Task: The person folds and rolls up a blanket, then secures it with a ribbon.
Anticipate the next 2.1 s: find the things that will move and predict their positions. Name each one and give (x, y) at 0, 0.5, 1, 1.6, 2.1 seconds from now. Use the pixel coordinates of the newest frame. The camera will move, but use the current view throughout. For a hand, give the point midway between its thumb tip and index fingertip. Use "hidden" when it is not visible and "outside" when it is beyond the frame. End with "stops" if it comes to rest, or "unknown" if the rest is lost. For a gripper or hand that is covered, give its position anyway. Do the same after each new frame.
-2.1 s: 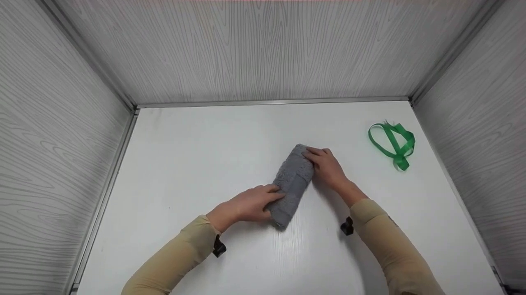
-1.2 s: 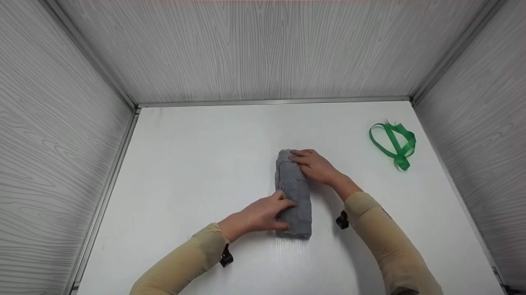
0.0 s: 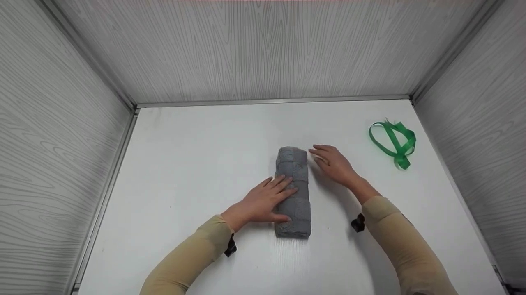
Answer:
green ribbon: (396, 143) (396, 143) (395, 141) (385, 132) (366, 140)
right hand: (309, 150) (368, 139) (382, 149) (377, 136) (357, 105)

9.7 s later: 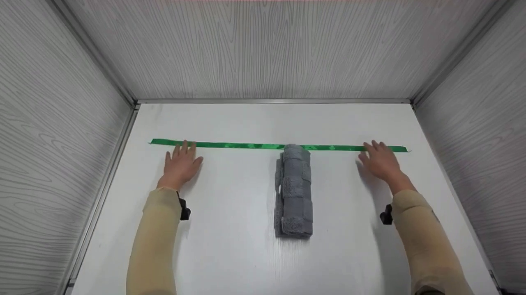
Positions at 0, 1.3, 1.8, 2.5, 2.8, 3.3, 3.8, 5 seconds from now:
rolled gray blanket: (296, 191) (296, 191) (296, 191) (294, 191) (294, 191) (296, 189) (297, 180) (301, 148)

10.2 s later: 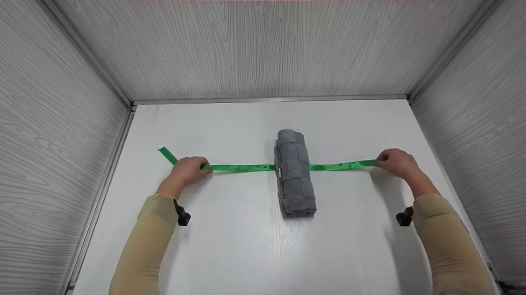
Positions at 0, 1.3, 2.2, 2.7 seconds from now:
left hand: (207, 167) (196, 157) (195, 154) (197, 153)
right hand: (372, 159) (289, 132) (242, 189) (247, 188)

